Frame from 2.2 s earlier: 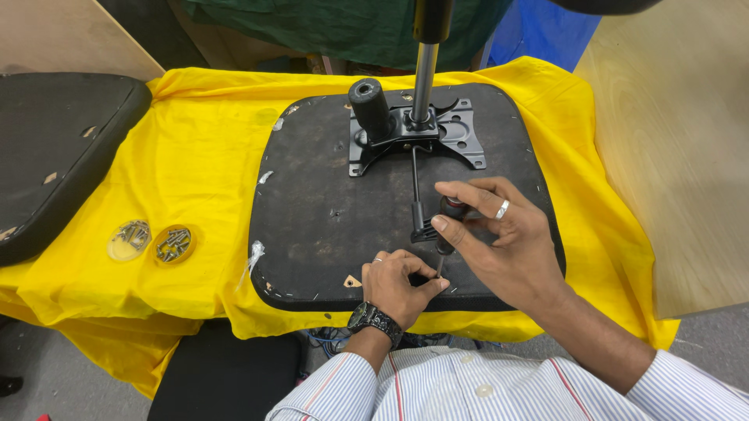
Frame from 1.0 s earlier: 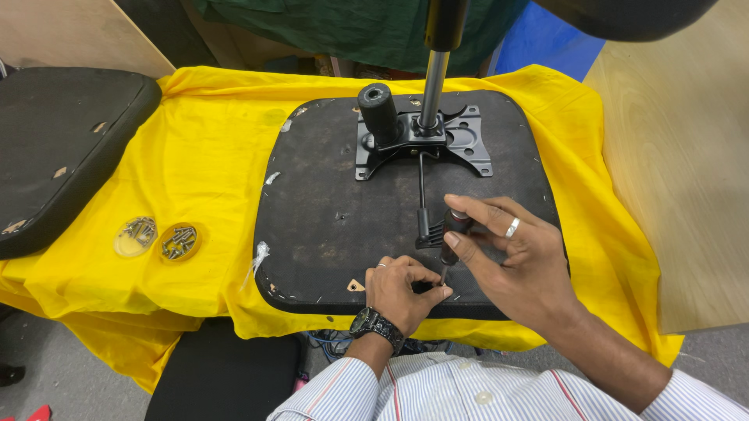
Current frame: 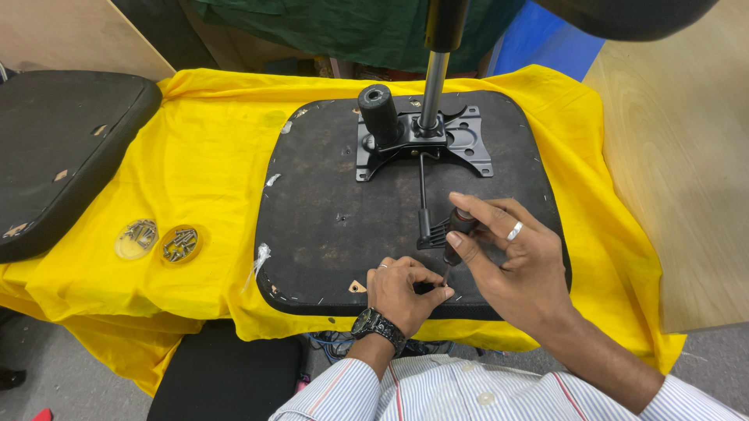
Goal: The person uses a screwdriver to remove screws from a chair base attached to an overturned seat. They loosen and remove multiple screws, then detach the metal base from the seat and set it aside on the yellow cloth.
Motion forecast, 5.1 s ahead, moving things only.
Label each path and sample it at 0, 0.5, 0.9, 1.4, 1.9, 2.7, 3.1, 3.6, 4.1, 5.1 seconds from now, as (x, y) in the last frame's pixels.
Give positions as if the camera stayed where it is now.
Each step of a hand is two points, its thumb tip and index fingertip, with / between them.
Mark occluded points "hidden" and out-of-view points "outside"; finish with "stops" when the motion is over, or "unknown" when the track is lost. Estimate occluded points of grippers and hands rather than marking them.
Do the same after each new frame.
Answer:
right hand: (454, 241)/(454, 197) (454, 238)/(452, 195) (449, 242)/(451, 200) (449, 244)/(453, 202) (452, 241)/(456, 198) (452, 238)/(454, 197) (445, 241)/(451, 198) (444, 234)/(446, 192) stops

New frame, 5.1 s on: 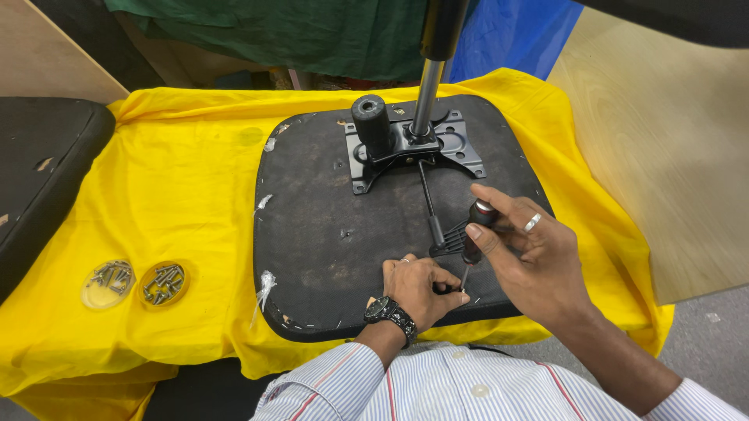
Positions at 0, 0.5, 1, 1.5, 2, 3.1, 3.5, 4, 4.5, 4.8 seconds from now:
black and red screwdriver: (475, 236) (476, 238) (479, 238) (487, 234) (491, 241) (482, 230) (485, 233) (483, 234) (484, 240) (482, 240)
right hand: (472, 235)/(474, 193) (471, 238)/(466, 199) (474, 236)/(471, 194) (487, 233)/(488, 190) (491, 240)/(491, 197) (479, 229)/(478, 189) (481, 233)/(479, 193) (476, 234)/(472, 192) (474, 243)/(469, 201) (480, 244)/(465, 200)

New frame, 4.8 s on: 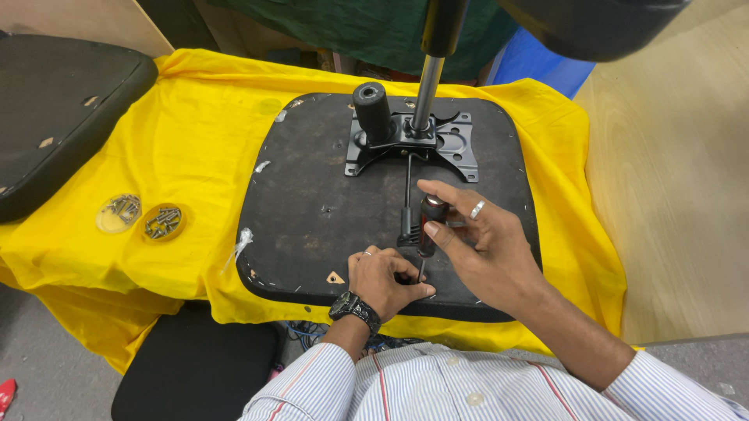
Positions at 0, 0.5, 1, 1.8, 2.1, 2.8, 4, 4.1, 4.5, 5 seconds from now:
black and red screwdriver: (429, 229) (445, 239) (438, 241) stops
right hand: (427, 232)/(420, 188) (447, 242)/(445, 196) (434, 245)/(442, 200) (424, 240)/(430, 196) (420, 245)/(431, 203) (430, 240)/(440, 200) (427, 237)/(440, 195) (432, 230)/(445, 188) (436, 235)/(448, 193) (431, 238)/(441, 199)

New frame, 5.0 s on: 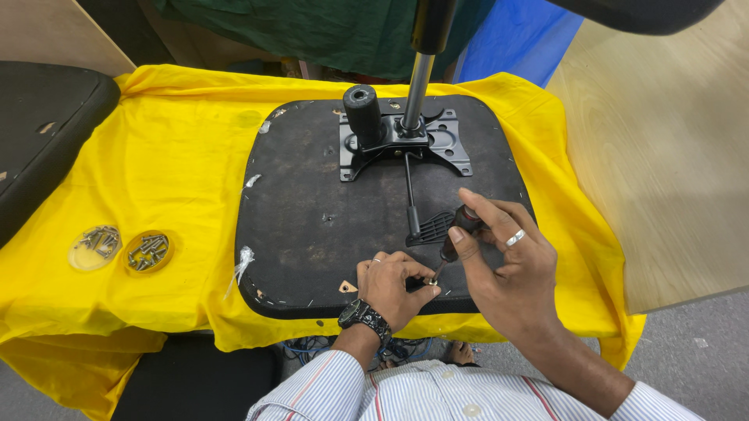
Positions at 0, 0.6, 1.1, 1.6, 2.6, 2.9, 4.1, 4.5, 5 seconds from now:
right hand: (453, 235)/(461, 194) (458, 229)/(467, 190) (443, 235)/(450, 194) (444, 231)/(443, 189) (447, 235)/(454, 195) (443, 235)/(451, 192) (436, 243)/(449, 200) (447, 239)/(453, 199) (438, 242)/(453, 199)

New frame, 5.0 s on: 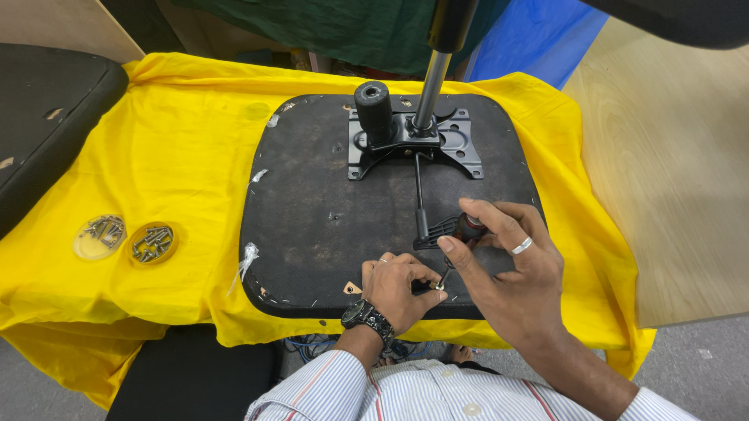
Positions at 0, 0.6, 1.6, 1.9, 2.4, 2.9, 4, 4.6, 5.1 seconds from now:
right hand: (449, 244)/(467, 200) (451, 239)/(464, 196) (464, 229)/(468, 186) (459, 231)/(466, 185) (458, 234)/(467, 187) (449, 238)/(466, 193) (452, 235)/(461, 192) (463, 227)/(474, 181) (464, 231)/(469, 191)

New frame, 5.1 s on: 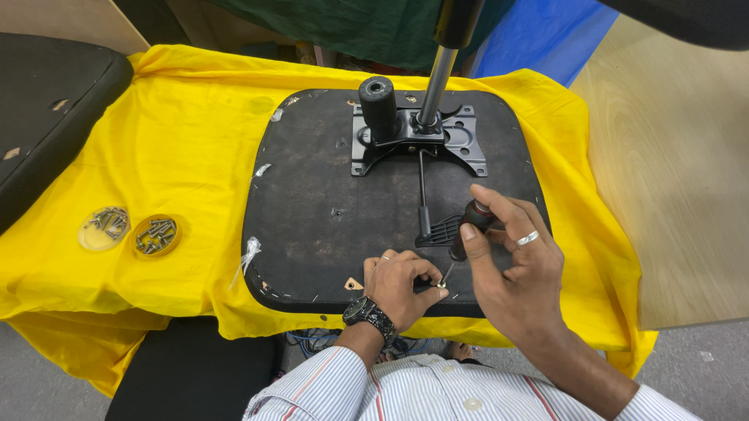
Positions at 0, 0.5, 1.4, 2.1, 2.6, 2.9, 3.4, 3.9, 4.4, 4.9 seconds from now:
right hand: (467, 231)/(473, 191) (465, 231)/(476, 189) (455, 233)/(472, 192) (463, 231)/(478, 189) (461, 233)/(477, 192) (459, 237)/(479, 197) (457, 240)/(474, 195) (460, 231)/(476, 185) (453, 231)/(469, 185) (453, 236)/(466, 192)

